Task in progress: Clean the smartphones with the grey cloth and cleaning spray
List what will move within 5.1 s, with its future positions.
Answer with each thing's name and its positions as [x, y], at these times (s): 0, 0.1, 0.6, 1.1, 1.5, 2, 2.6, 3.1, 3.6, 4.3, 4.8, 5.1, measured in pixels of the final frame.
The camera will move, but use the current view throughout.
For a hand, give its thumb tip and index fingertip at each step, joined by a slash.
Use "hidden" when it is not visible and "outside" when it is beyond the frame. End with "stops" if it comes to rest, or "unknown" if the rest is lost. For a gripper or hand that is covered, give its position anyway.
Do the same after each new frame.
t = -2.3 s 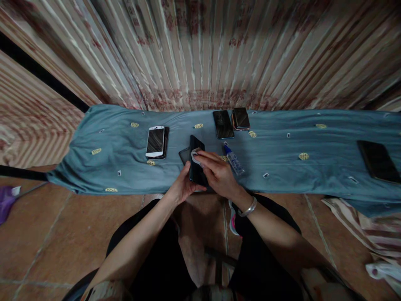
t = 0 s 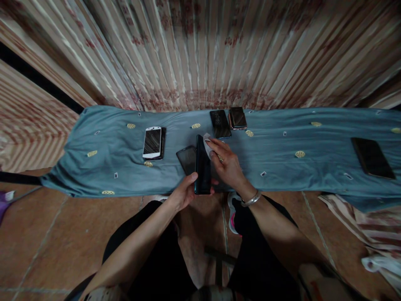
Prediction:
black smartphone with blue edges: [202, 166] [201, 166] [198, 163] [194, 160] [202, 167] [204, 166] [196, 162] [199, 164] [192, 158] [186, 156] [183, 152] [178, 148]
small grey cloth: [207, 145] [207, 145] [206, 147] [200, 149] [201, 143] [209, 147] [202, 150] [198, 150] [197, 153] [194, 158] [189, 159] [187, 162]
left hand: [197, 172]/[211, 178] [196, 172]/[210, 178] [192, 170]/[207, 173] [190, 166]/[201, 169] [199, 174]/[210, 175] [200, 177]/[212, 175] [191, 167]/[202, 170] [196, 167]/[204, 171] [192, 164]/[200, 164] [184, 159]/[192, 156] [186, 160]/[191, 160] [182, 156]/[189, 159]
right hand: [212, 153]/[203, 142] [212, 153]/[203, 142] [212, 155]/[202, 145] [208, 161]/[195, 153] [209, 158]/[197, 146] [213, 152]/[205, 140] [208, 159]/[197, 148] [205, 162]/[191, 152] [203, 162]/[193, 154] [201, 167]/[188, 160] [197, 170]/[183, 165] [195, 174]/[181, 169]

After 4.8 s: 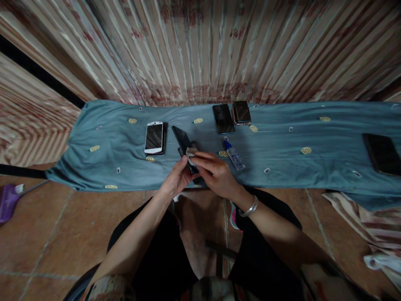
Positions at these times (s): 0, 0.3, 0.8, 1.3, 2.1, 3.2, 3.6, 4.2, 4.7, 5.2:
black smartphone with blue edges: [185, 147] [180, 143] [175, 146] [175, 143] [185, 146] [207, 163] stops
small grey cloth: [191, 155] [189, 157] [195, 156] [194, 157] [197, 152] [211, 139] [212, 136] [212, 136] [216, 141] [219, 147]
left hand: [188, 155]/[193, 155] [184, 151]/[191, 155] [178, 146]/[191, 148] [183, 147]/[188, 148] [188, 156]/[195, 150] [207, 175]/[214, 170] [209, 174]/[216, 174] stops
right hand: [199, 166]/[185, 160] [197, 169]/[183, 165] [201, 162]/[191, 155] [197, 162]/[189, 153] [205, 161]/[191, 155] [214, 143]/[205, 134] [218, 144]/[206, 135] [219, 149]/[204, 142] [220, 143]/[212, 136] [220, 143]/[214, 140]

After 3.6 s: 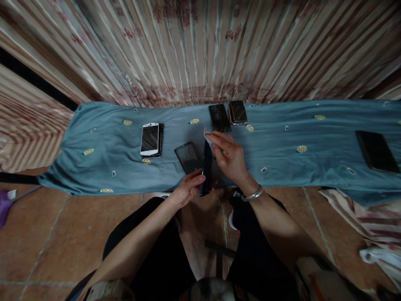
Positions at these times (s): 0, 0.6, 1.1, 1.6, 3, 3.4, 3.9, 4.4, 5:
black smartphone with blue edges: [207, 166] [207, 165] [208, 166] [206, 163] [194, 155] [192, 159] [190, 162] [179, 155] [172, 151]
small grey cloth: [207, 137] [208, 137] [212, 142] [215, 148] [203, 166] [207, 171] [208, 169] [206, 171] [199, 167]
left hand: [206, 176]/[213, 175] [205, 173]/[212, 175] [206, 176]/[214, 177] [203, 175]/[212, 176] [194, 165]/[199, 155] [194, 171]/[202, 159] [194, 170]/[200, 157] [184, 163]/[188, 151] [183, 157]/[180, 148]
right hand: [214, 145]/[202, 136] [215, 150]/[201, 143] [216, 144]/[208, 137] [217, 144]/[210, 141] [199, 155]/[200, 162] [197, 159]/[199, 166] [198, 158]/[197, 163] [200, 159]/[202, 169] [201, 164]/[193, 164]

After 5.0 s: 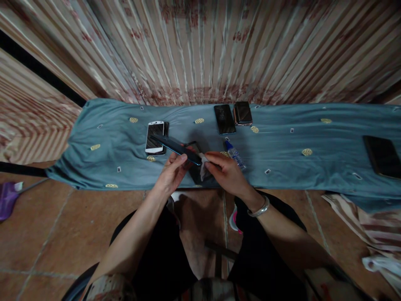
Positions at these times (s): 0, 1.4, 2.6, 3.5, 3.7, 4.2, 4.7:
black smartphone with blue edges: [178, 149] [203, 161] [202, 165] [206, 169] stops
small grey cloth: [204, 166] [202, 157] [206, 156] [207, 151] [209, 151] [210, 154] [213, 152]
left hand: [188, 155]/[185, 146] [210, 173]/[209, 160] [205, 175]/[209, 165] [207, 180]/[211, 172] [208, 181]/[213, 174] stops
right hand: [206, 163]/[198, 162] [207, 160]/[196, 151] [208, 155]/[199, 151] [212, 154]/[201, 146] [215, 152]/[204, 148] [217, 156]/[203, 153] [218, 153]/[208, 149]

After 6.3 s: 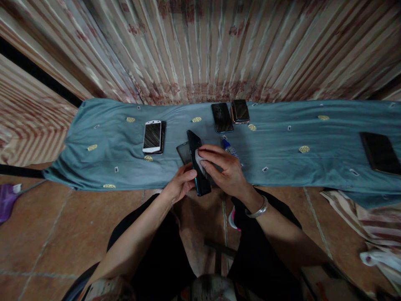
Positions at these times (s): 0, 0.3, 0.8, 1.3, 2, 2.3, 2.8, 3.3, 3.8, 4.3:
black smartphone with blue edges: [197, 164] [191, 157] [184, 151] [180, 152] [195, 160] [200, 165] [212, 175] [213, 175] [211, 173] [202, 165]
small grey cloth: [200, 161] [198, 166] [197, 170] [201, 169] [204, 159] [206, 157] [214, 149] [213, 148] [215, 151] [208, 160]
left hand: [197, 172]/[205, 166] [195, 168]/[200, 161] [190, 162]/[192, 149] [182, 159]/[189, 144] [201, 175]/[203, 158] [209, 179]/[208, 161] [216, 193]/[219, 171] [216, 190]/[221, 174] [214, 189]/[219, 172] [206, 178]/[207, 160]
right hand: [203, 162]/[193, 156] [200, 167]/[190, 160] [196, 172]/[188, 164] [199, 166]/[191, 161] [203, 157]/[198, 154] [204, 153]/[199, 152] [212, 144]/[207, 142] [215, 146]/[207, 143] [213, 144]/[208, 144] [205, 152]/[202, 155]

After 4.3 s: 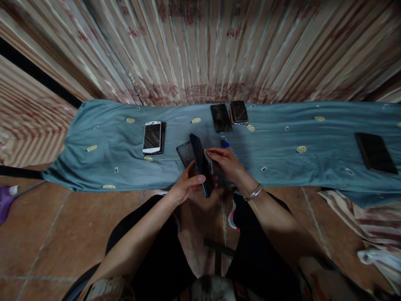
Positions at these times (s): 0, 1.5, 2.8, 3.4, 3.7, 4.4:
black smartphone with blue edges: [202, 165] [178, 152] [194, 157] [204, 168] [209, 173] [206, 171]
small grey cloth: [208, 160] [204, 173] [204, 173] [208, 157] [213, 151] [209, 153]
left hand: [206, 177]/[206, 160] [184, 158]/[182, 142] [200, 168]/[196, 154] [212, 183]/[203, 158] [218, 189]/[209, 162] [211, 183]/[213, 165]
right hand: [205, 152]/[201, 155] [199, 166]/[195, 170] [199, 169]/[198, 166] [206, 154]/[205, 150] [211, 146]/[207, 143] [208, 151]/[201, 146]

